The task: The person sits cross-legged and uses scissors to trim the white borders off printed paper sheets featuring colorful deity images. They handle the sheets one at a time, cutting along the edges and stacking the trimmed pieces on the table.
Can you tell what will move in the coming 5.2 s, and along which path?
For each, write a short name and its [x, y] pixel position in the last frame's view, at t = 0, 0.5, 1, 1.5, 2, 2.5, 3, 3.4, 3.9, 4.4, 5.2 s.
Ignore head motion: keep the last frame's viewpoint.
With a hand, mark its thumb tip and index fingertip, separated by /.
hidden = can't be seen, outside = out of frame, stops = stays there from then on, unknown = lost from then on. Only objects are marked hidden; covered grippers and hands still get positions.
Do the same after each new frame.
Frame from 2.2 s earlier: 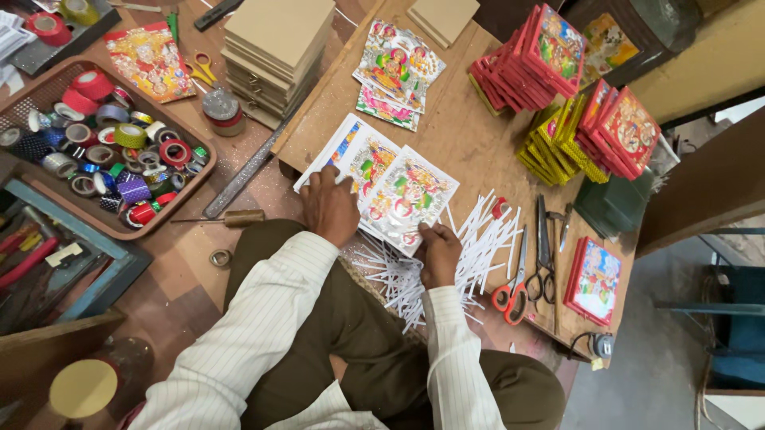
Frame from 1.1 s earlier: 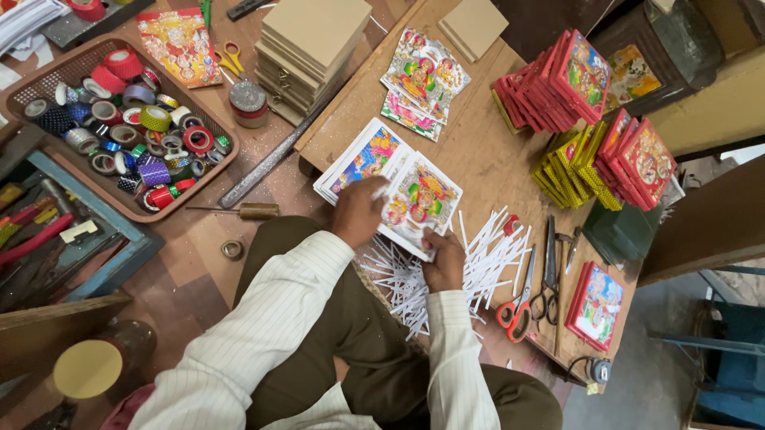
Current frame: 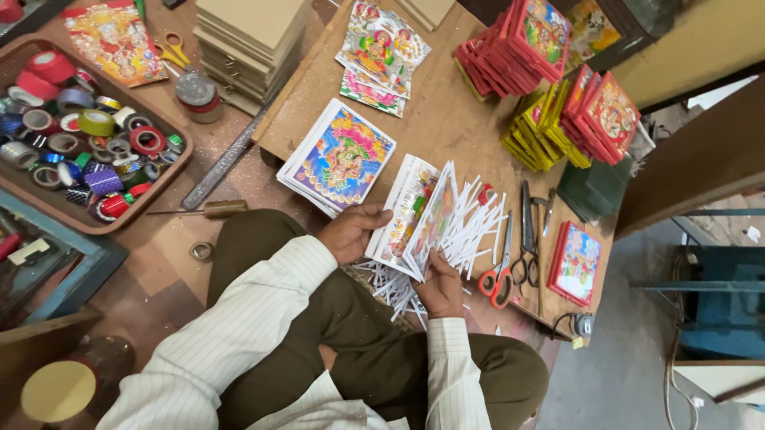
thick stack of assorted deity prints: [339, 159] [339, 159] [339, 159] [339, 159] [341, 160] [343, 154] [355, 165] [353, 170] [343, 162] stops
bunch of blue deity prints: hidden hidden hidden hidden hidden hidden hidden hidden [366, 166] [387, 178] [400, 179]
left hand: [387, 214]/[400, 215] [389, 219]/[404, 221] [389, 219]/[406, 222] [397, 221]/[408, 222] [356, 216]/[354, 219] [328, 175]/[324, 171] [337, 188]/[333, 181] [345, 206]/[344, 200] [343, 202]/[336, 195] [347, 195]/[343, 176] [365, 202]/[364, 179]
right hand: [434, 251]/[430, 237] [430, 252]/[418, 238] [425, 252]/[418, 241] [434, 251]/[430, 230] [435, 233]/[435, 227] [428, 232]/[434, 221] [364, 191]/[362, 182] [376, 197]/[377, 200] [371, 203]/[376, 201] [394, 204]/[396, 206] [406, 206]/[411, 200]

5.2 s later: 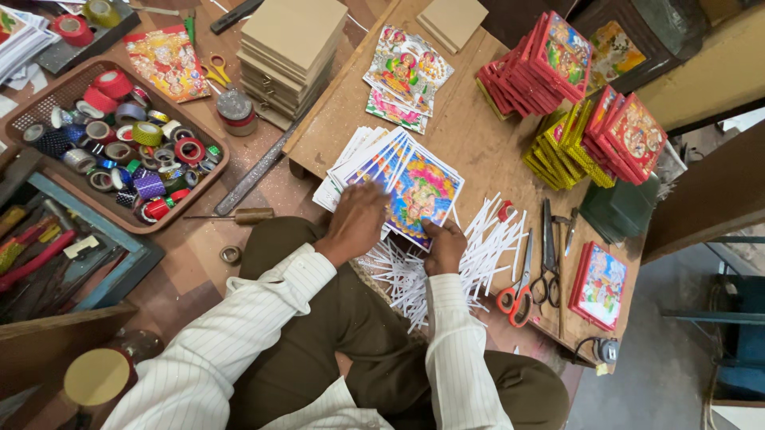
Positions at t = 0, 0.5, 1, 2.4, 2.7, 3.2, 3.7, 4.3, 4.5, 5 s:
bunch of blue deity prints: [421, 195] [425, 194] [426, 192] [429, 196] [432, 195] [432, 195] [430, 191] [435, 196] [434, 197] [446, 189]
left hand: [385, 215]/[385, 193] [394, 215]/[381, 182] [401, 223]/[389, 192] [404, 212]/[378, 175] [408, 229]/[396, 197] [403, 221]/[385, 189] [407, 217]/[385, 189] [411, 225]/[397, 194] [400, 215]/[389, 189] [397, 229]/[391, 202]
right hand: [426, 221]/[431, 215] [427, 222]/[432, 217] [426, 221]/[431, 213] [430, 222]/[434, 215] [434, 225]/[438, 217] [435, 225]/[439, 216] [431, 221]/[436, 210] [437, 226]/[440, 210] [438, 228]/[441, 214] [435, 218]/[450, 211]

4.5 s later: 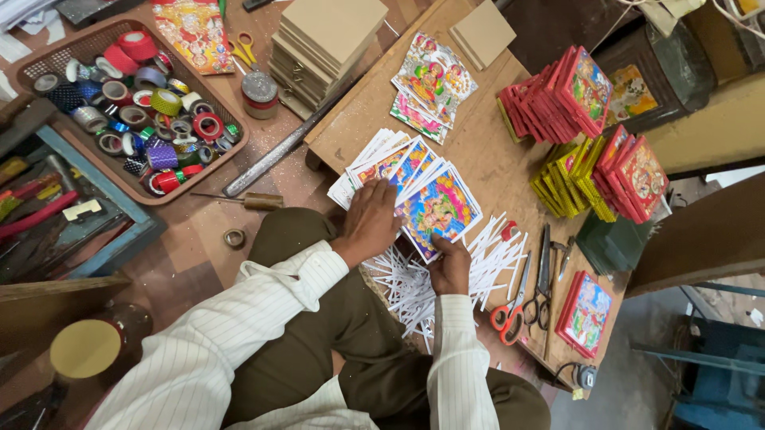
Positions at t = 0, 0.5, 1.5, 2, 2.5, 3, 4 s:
bunch of blue deity prints: [438, 208] [452, 202] [452, 227] [444, 231] [433, 233] [445, 237] [434, 232]
red deity print: hidden hidden [420, 186] [420, 198] [421, 212] [422, 225] [418, 219]
left hand: [404, 221]/[396, 193] [399, 234]/[397, 206] [387, 225]/[394, 210] [410, 214]/[413, 222] [404, 212]/[405, 218] [405, 219]/[419, 227] [408, 218]/[413, 221]
right hand: [436, 238]/[440, 225] [436, 228]/[451, 223] [459, 251]/[462, 247] [455, 262]/[457, 250] [438, 273]/[439, 256] [430, 277]/[430, 265] [424, 273]/[425, 251]

